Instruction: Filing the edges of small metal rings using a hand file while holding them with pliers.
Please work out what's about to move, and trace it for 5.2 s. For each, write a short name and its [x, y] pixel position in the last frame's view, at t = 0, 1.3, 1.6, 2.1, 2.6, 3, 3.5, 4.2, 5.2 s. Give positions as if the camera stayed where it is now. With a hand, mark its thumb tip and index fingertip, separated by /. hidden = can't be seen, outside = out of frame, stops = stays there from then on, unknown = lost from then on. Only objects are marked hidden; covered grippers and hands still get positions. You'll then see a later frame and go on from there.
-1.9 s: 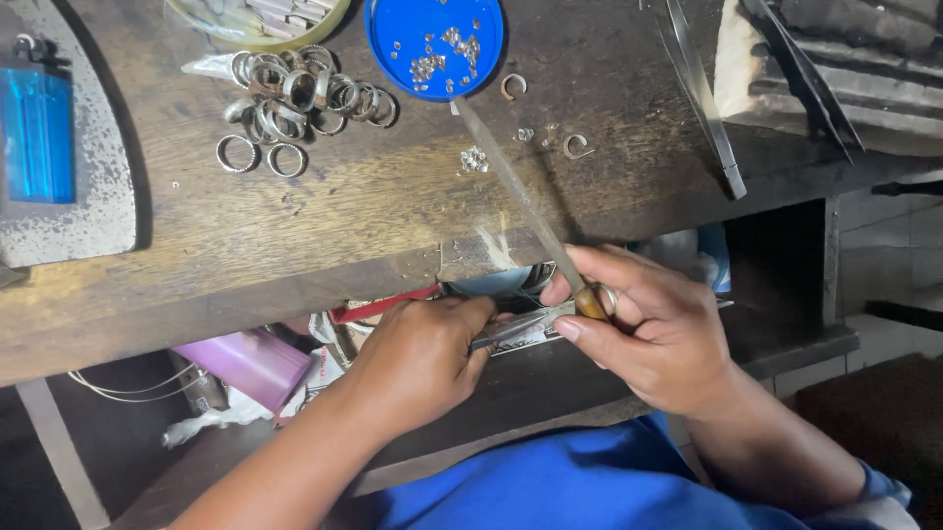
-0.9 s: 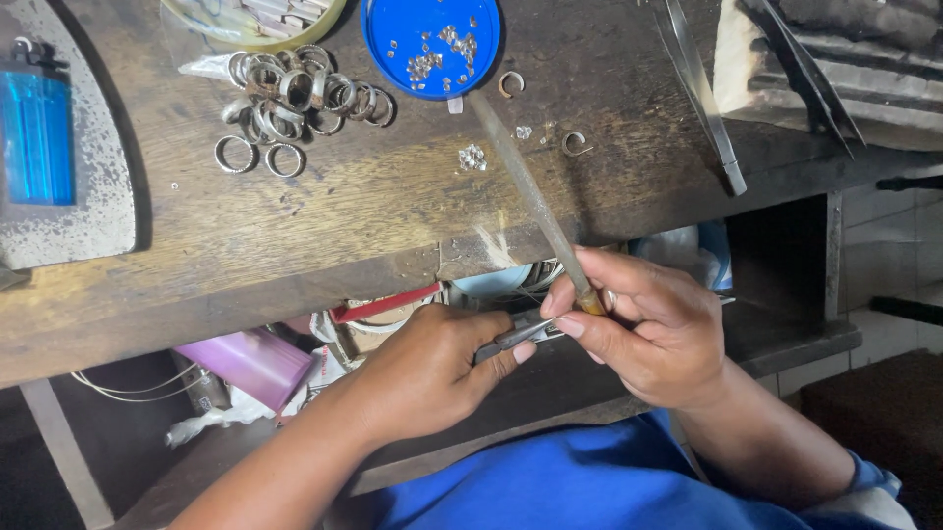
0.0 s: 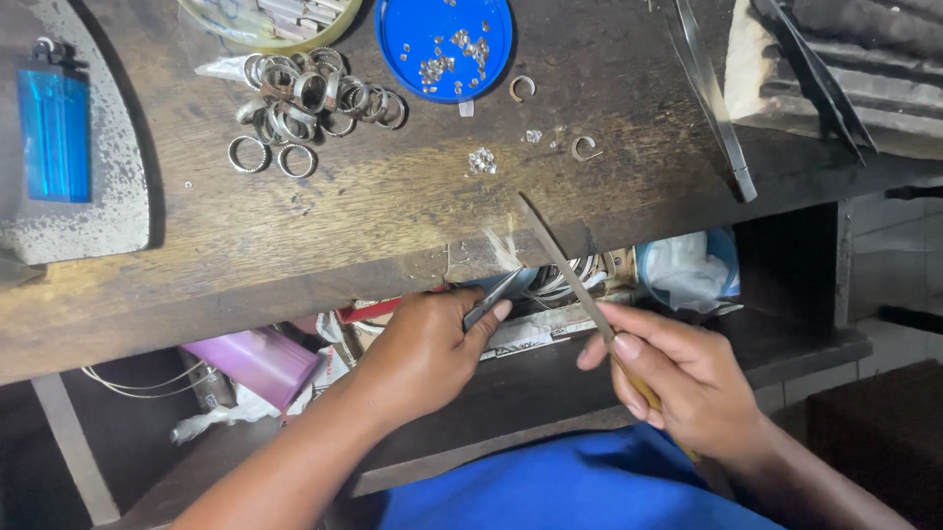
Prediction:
flat hand file with wooden handle: [592, 309] [523, 247] [533, 230] [536, 219] [531, 220] [532, 218] [584, 263] [581, 324] [550, 218]
steel needle-nose pliers: [486, 302] [501, 338] [501, 339] [504, 341] [503, 339] [503, 338] [485, 298] [490, 302] [505, 327]
left hand: [505, 308]/[480, 337] [523, 351]/[487, 363] [523, 352]/[493, 361] [524, 354]/[498, 361] [527, 352]/[491, 359] [528, 352]/[496, 358] [500, 307]/[485, 334] [505, 309]/[486, 336] [518, 342]/[500, 348]
right hand: [625, 348]/[601, 299] [556, 325]/[572, 267] [555, 319]/[571, 259] [552, 325]/[556, 271] [552, 320]/[559, 265] [556, 322]/[563, 251] [611, 324]/[587, 279] [616, 363]/[587, 320] [583, 308]/[579, 253]

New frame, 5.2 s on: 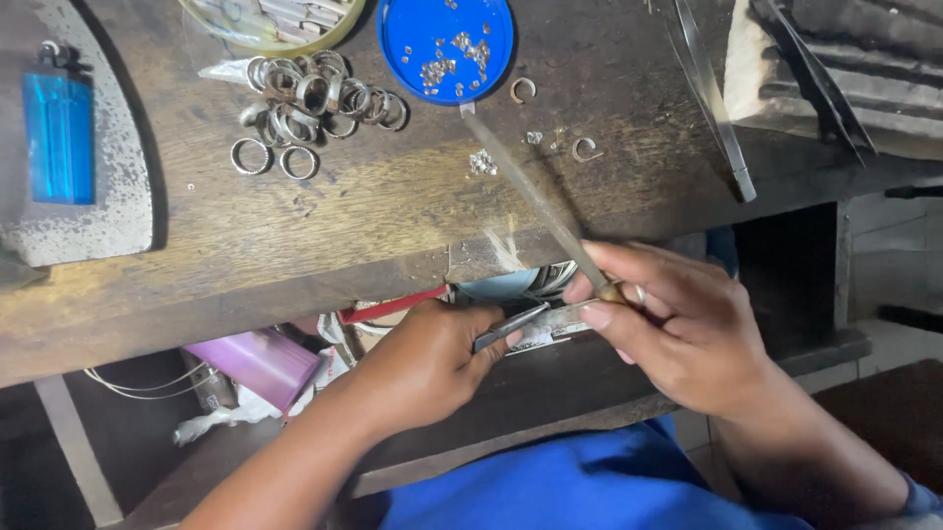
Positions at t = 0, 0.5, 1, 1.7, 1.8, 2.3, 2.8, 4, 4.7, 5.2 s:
flat hand file with wooden handle: [550, 218] [523, 249] [520, 250] [533, 249] [531, 250] [529, 251] [527, 251] [587, 335] [553, 294] [554, 212]
steel needle-nose pliers: [505, 327] [505, 347] [503, 348] [503, 353] [503, 354] [503, 352] [504, 351] [488, 302] [490, 302] [497, 320]
left hand: [519, 342]/[501, 348] [526, 362]/[493, 371] [523, 361]/[507, 362] [525, 367]/[496, 374] [526, 367]/[497, 372] [526, 365]/[501, 369] [524, 364]/[506, 366] [506, 309]/[481, 338] [506, 310]/[487, 338] [513, 331]/[495, 345]
right hand: [583, 307]/[579, 252] [558, 332]/[559, 275] [556, 339]/[562, 273] [557, 343]/[578, 277] [555, 345]/[574, 274] [553, 344]/[573, 276] [552, 340]/[568, 273] [625, 376]/[595, 332] [591, 339]/[563, 294] [595, 301]/[588, 248]

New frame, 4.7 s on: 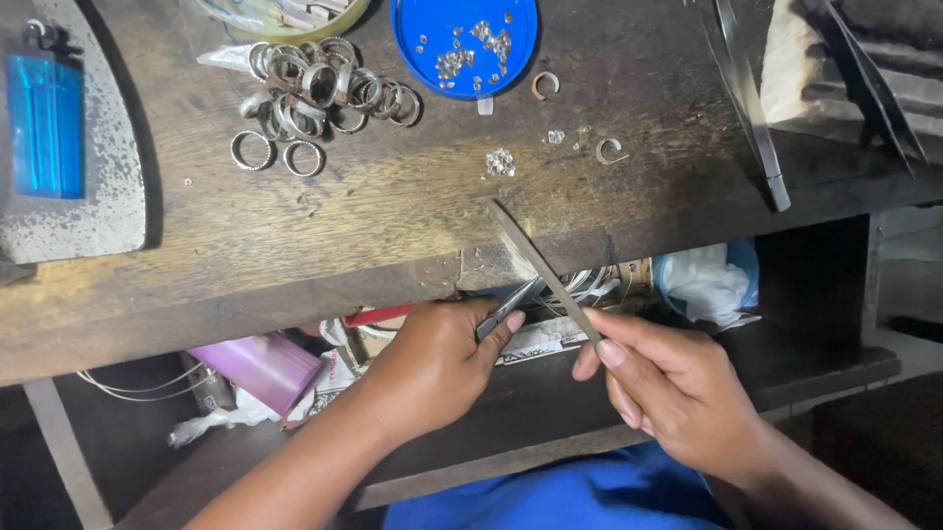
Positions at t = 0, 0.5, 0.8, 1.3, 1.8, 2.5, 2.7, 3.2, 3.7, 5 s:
flat hand file with wooden handle: [570, 305] [579, 220] [536, 258] [546, 263] [547, 255] [612, 348] [608, 357] [595, 352] [581, 336] [577, 332]
steel needle-nose pliers: [502, 311] [510, 331] [518, 358] [520, 368] [519, 361] [503, 311] stops
left hand: [520, 320]/[498, 349] [528, 345]/[507, 357] [538, 377]/[510, 385] [545, 385]/[519, 387] [540, 379]/[516, 378] [521, 318]/[513, 328] [521, 318]/[506, 342] [518, 318]/[503, 339] [517, 321]/[503, 342] [516, 322]/[509, 333]
right hand: [611, 355]/[582, 306] [622, 318]/[615, 260] [577, 349]/[587, 288] [576, 362]/[601, 292] [571, 353]/[587, 288] [653, 392]/[616, 345] [646, 402]/[613, 357] [628, 400]/[599, 352] [615, 387]/[586, 340] [610, 382]/[582, 336]

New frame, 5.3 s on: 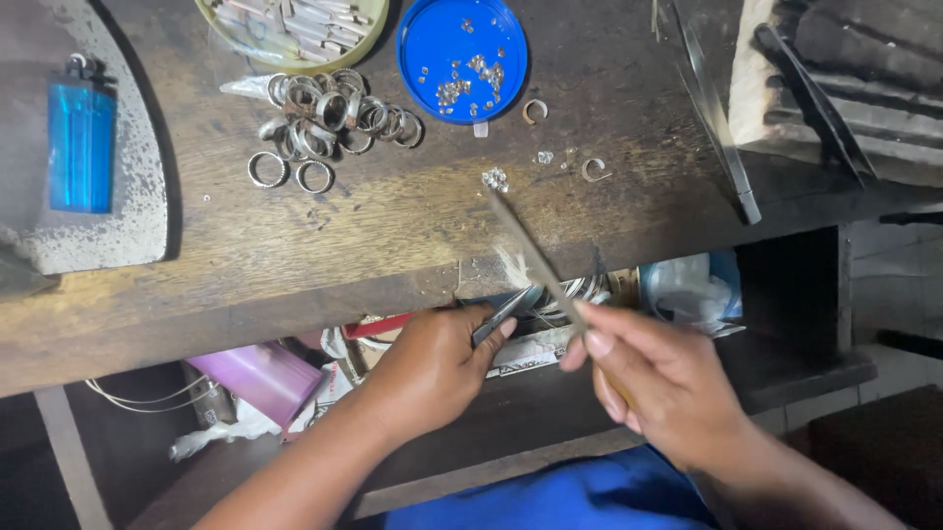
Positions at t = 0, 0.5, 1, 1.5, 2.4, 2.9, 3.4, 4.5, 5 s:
flat hand file with wooden handle: [561, 297] [542, 231] [552, 230] [549, 229] [603, 356] [582, 355] [555, 236] [543, 260] [543, 261]
steel needle-nose pliers: [497, 318] [514, 350] [518, 362] [518, 359] [502, 318] [504, 317] [511, 346] [512, 366] [512, 369]
left hand: [512, 325]/[493, 349] [537, 360]/[502, 373] [547, 378]/[515, 385] [544, 375]/[512, 382] [520, 328]/[504, 355] [522, 326]/[502, 359] [530, 364]/[516, 372] [533, 383]/[497, 388] [533, 389]/[492, 395]
right hand: [597, 345]/[565, 301] [571, 348]/[580, 262] [568, 344]/[560, 301] [575, 339]/[568, 271] [631, 393]/[597, 351] [608, 396]/[578, 351] [588, 337]/[588, 260] [561, 355]/[562, 289] [568, 355]/[582, 290]

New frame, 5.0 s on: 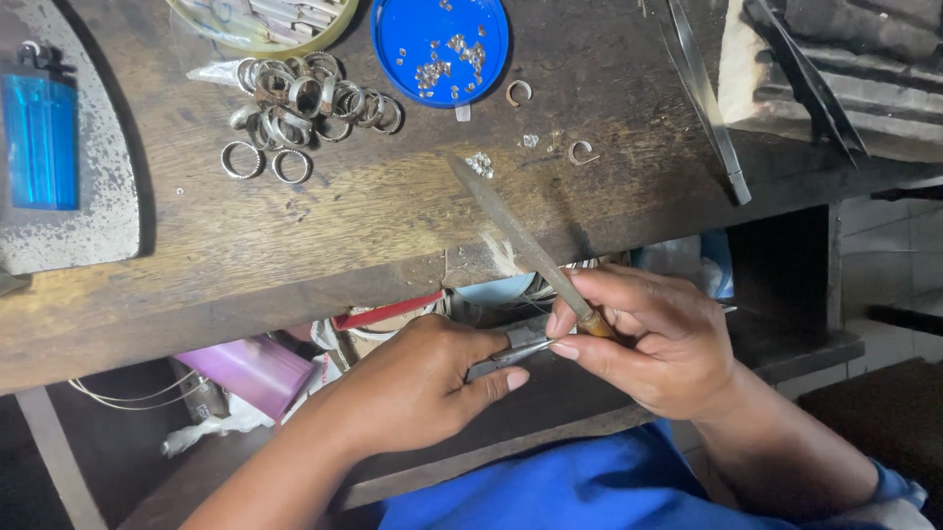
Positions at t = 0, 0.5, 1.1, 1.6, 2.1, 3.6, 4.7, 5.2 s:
flat hand file with wooden handle: [532, 250] [529, 247] [596, 339] [585, 337] [534, 243] [518, 252] [514, 247] [584, 311]
steel needle-nose pliers: [502, 359] [503, 354] [484, 307] [483, 308] [499, 340] [499, 352] [498, 348] [481, 307]
left hand: [524, 379]/[483, 386] [523, 371]/[490, 375] [501, 317]/[480, 346] [501, 318]/[497, 322] [516, 357]/[480, 372] [519, 368]/[498, 369] [518, 363]/[495, 360] [496, 315]/[487, 328]
right hand: [559, 344]/[571, 279] [554, 339]/[559, 277] [632, 375]/[597, 333] [622, 378]/[591, 336] [568, 331]/[571, 259] [553, 342]/[561, 279] [551, 336]/[556, 273] [616, 352]/[589, 305]

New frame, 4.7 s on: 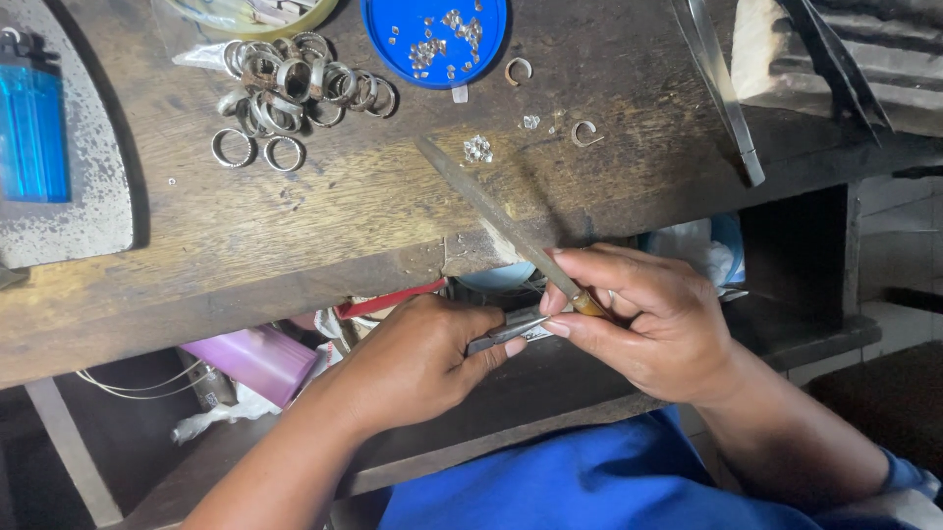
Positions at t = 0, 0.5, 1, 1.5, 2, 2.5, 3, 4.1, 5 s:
flat hand file with wooden handle: [514, 233] [587, 298] [576, 310] [592, 325] [565, 300] [581, 315] [598, 303] [562, 296] [580, 307]
steel needle-nose pliers: [500, 336] [483, 294] stops
left hand: [520, 352]/[497, 348] [497, 303]/[489, 315] [498, 304]/[498, 302] [499, 303]/[498, 303] [498, 301]/[492, 311] [498, 303]/[491, 314] [499, 302]/[490, 317] [496, 306]/[486, 321] [494, 305]/[491, 312]
right hand: [553, 324]/[557, 259] [621, 340]/[593, 292] [615, 348]/[585, 302] [626, 360]/[599, 311] [603, 340]/[577, 295] [611, 352]/[585, 307] [629, 342]/[604, 292] [599, 335]/[574, 290] [617, 345]/[591, 301]

